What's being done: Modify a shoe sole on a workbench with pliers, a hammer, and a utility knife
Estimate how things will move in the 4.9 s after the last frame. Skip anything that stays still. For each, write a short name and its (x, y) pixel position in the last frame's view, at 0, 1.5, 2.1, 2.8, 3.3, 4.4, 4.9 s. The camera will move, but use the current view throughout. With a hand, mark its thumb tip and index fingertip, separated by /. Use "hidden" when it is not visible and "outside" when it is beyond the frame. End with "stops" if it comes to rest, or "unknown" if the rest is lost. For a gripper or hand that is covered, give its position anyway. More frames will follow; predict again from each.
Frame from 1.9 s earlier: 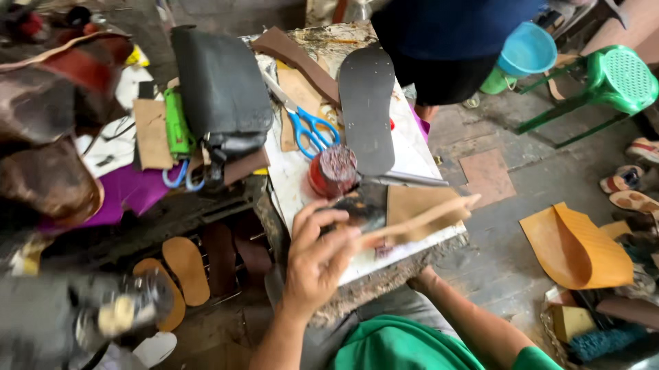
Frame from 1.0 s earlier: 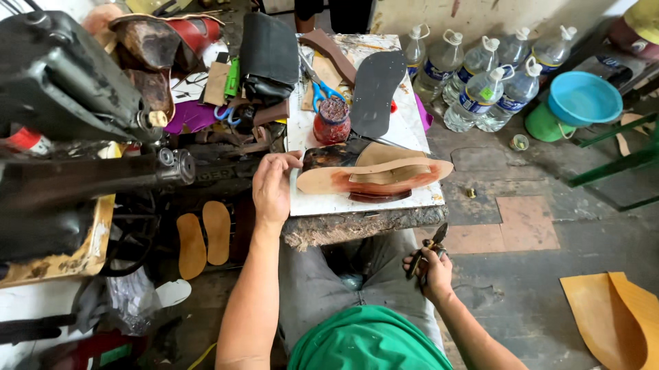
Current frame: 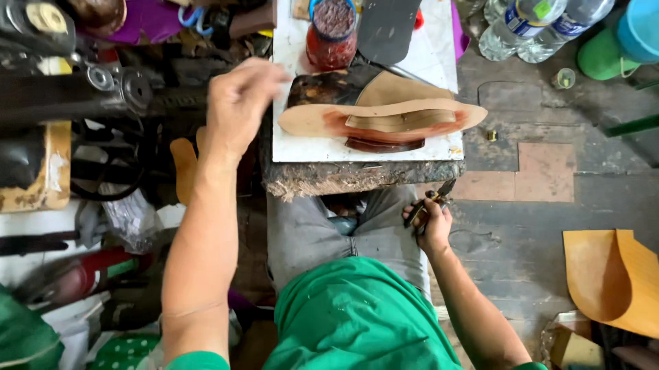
tan leather sandal on a dark shoe last: (379, 113) (392, 119) (384, 115) (379, 109) (381, 120) (384, 119) (383, 113)
dark metal pliers: (430, 206) (428, 204) (405, 199) (409, 209) (412, 215) (432, 211) (514, 141)
left hand: (278, 73)/(291, 82) (327, 136)/(315, 100) (325, 132)/(318, 82) (336, 130)/(322, 77) (329, 132)/(317, 83) (325, 133)/(324, 80) (320, 137)/(327, 80)
right hand: (427, 200)/(425, 206) (424, 201)/(423, 201) (402, 193)/(403, 194) (412, 203)/(401, 203) (411, 206)/(402, 202) (438, 203)/(430, 197) (517, 138)/(500, 128)

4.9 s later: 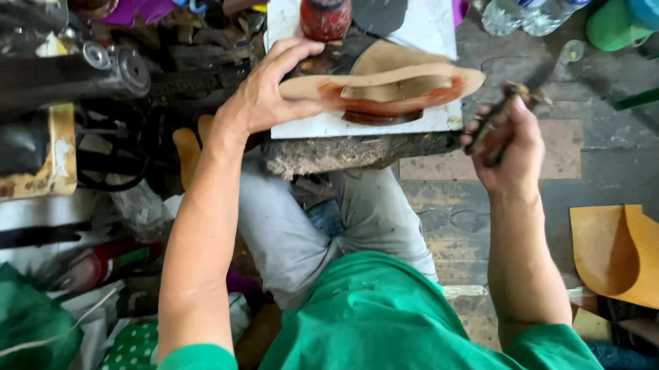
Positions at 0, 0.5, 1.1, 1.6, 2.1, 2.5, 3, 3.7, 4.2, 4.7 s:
tan leather sandal on a dark shoe last: (379, 82) (382, 166) (388, 202) (410, 223) (389, 208) (385, 207) (370, 209) (368, 217) stops
dark metal pliers: (512, 106) (501, 95) (495, 113) (522, 171) (453, 165) (455, 166) (462, 186) (431, 235) (428, 232) (436, 238)
left hand: (317, 109)/(322, 50) (328, 221)/(335, 234) (317, 271)/(353, 281) (358, 270)/(350, 237) (356, 261)/(350, 216) (380, 196)/(389, 172) (396, 183)/(384, 177) (410, 195)/(395, 169) (410, 201)/(390, 172) (411, 191)/(389, 179)
right hand: (514, 103)/(497, 94) (481, 128)/(486, 74) (472, 160)/(476, 93) (485, 210)/(495, 155) (434, 184)/(451, 151) (433, 177)/(445, 149) (446, 202)/(466, 182) (435, 254)/(467, 258) (433, 250)/(468, 254) (440, 260)/(469, 266)

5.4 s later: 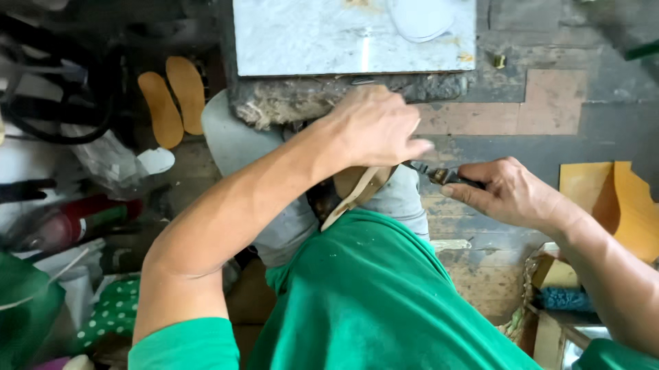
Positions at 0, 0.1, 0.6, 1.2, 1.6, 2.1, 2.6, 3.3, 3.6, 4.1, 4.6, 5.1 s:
tan leather sandal on a dark shoe last: (360, 180) (363, 175) (363, 176) (362, 176) (363, 178) (366, 181) (378, 161) (383, 158) (383, 157) (379, 154) (379, 161) (387, 155)
dark metal pliers: (443, 176) (445, 174) (459, 180) (426, 200) (433, 206) (433, 196) (430, 183) (441, 185) (431, 177) (435, 186) (431, 186) (455, 172)
left hand: (420, 141)/(386, 142) (395, 145)/(383, 145) (385, 156)/(393, 134) (392, 150)/(397, 136) (397, 153)/(400, 135) (405, 155)/(407, 134) (390, 165)/(394, 112) (390, 159)/(390, 113) (391, 160)/(392, 113) (388, 158)/(390, 109) (390, 162)/(390, 111) (408, 158)/(395, 124)
right hand: (449, 189)/(489, 197) (447, 189)/(486, 196) (470, 194)/(474, 210) (430, 215)/(464, 221) (438, 226)/(469, 231) (436, 214)/(462, 215) (431, 194)/(455, 205) (448, 202)/(471, 219) (438, 194)/(458, 211) (437, 203)/(445, 212) (435, 196)/(443, 211) (461, 184)/(445, 207)

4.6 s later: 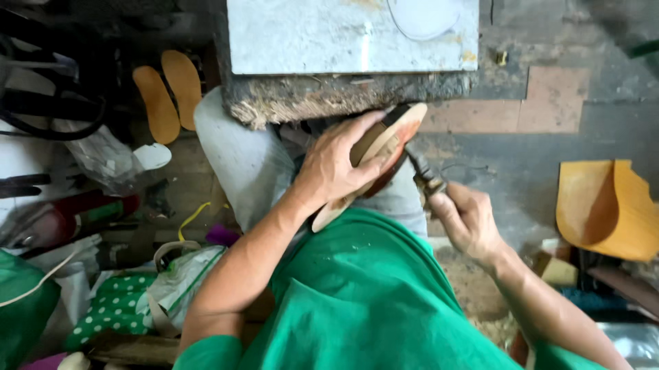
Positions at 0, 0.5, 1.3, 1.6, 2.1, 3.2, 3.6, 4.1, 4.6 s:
tan leather sandal on a dark shoe last: (375, 157) (384, 151) (267, 164) (283, 175) (302, 153) (284, 163) (281, 160) stops
dark metal pliers: (428, 183) (453, 170) (405, 186) (354, 227) (369, 226) (328, 204) (328, 198) (330, 203) (330, 206)
left hand: (386, 158)/(387, 106) (406, 154)/(392, 119) (246, 192)/(216, 179) (279, 180)/(268, 158) (255, 178)/(226, 171) (244, 173)/(241, 159) (253, 177)/(245, 162) (250, 181)/(244, 165) (254, 182)/(245, 171)
right hand: (432, 193)/(441, 208) (459, 182)/(442, 205) (406, 214)/(405, 223) (359, 246)/(370, 245) (372, 248)/(375, 250) (333, 215)/(335, 233) (334, 205)/(342, 227) (335, 207)/(357, 235) (342, 217)/(348, 243)

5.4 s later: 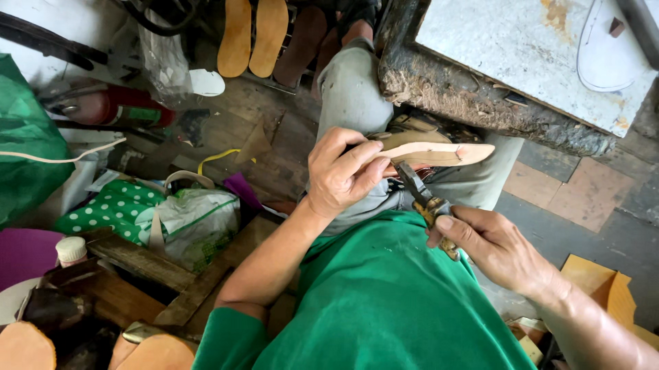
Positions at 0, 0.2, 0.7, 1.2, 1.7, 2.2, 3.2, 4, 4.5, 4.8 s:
tan leather sandal on a dark shoe last: (416, 150) (416, 151) (424, 150) (424, 151) (431, 148) stops
dark metal pliers: (430, 208) (431, 206) (444, 207) (416, 197) (412, 195) (417, 224) (437, 201) (420, 197) (438, 209) (439, 204)
left hand: (384, 158)/(380, 144) (384, 158)/(380, 144) (388, 156)/(388, 131) (386, 139)/(395, 123) (406, 153)/(404, 128) (400, 144)/(405, 128) (405, 151)/(410, 131) (416, 157)/(409, 133) stops
right hand: (442, 221)/(431, 247) (443, 220)/(443, 249) (459, 222)/(465, 247) (414, 222)/(430, 233) (402, 221)/(425, 232) (417, 246)/(437, 255) (438, 228)/(455, 238) (412, 219)/(433, 228) (436, 235)/(451, 249) (440, 225)/(450, 243)

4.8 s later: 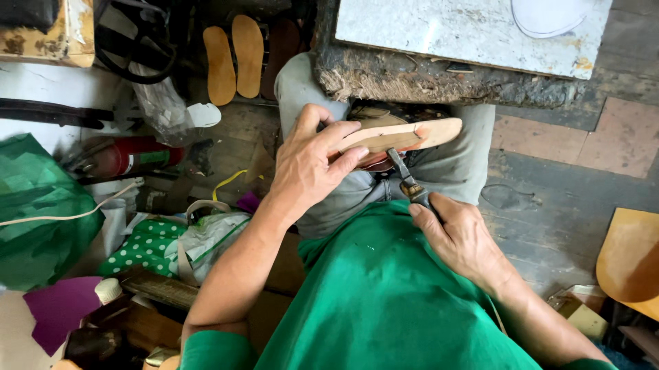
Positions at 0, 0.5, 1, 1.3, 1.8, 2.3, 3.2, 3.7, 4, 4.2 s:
tan leather sandal on a dark shoe last: (386, 136) (388, 140) (393, 134) (395, 134) (397, 133) (396, 133) (395, 135) (395, 139) (398, 133) (400, 131)
dark metal pliers: (411, 188) (416, 199) (401, 187) (399, 188) (404, 191) (418, 187) (405, 183) (415, 183) (427, 193) (436, 180)
left hand: (363, 150)/(358, 125) (365, 156)/(359, 129) (385, 149)/(364, 122) (383, 145)/(362, 126) (379, 139)/(361, 125) (379, 140)/(359, 126) (394, 149)/(362, 124) (395, 137)/(364, 127) stops
right hand: (414, 209)/(431, 224) (416, 221)/(434, 228) (394, 207)/(416, 211) (391, 206)/(414, 211) (401, 213)/(419, 220) (421, 207)/(436, 222) (402, 200)/(421, 206) (414, 202)/(432, 209) (427, 212)/(445, 225) (435, 203)/(455, 221)

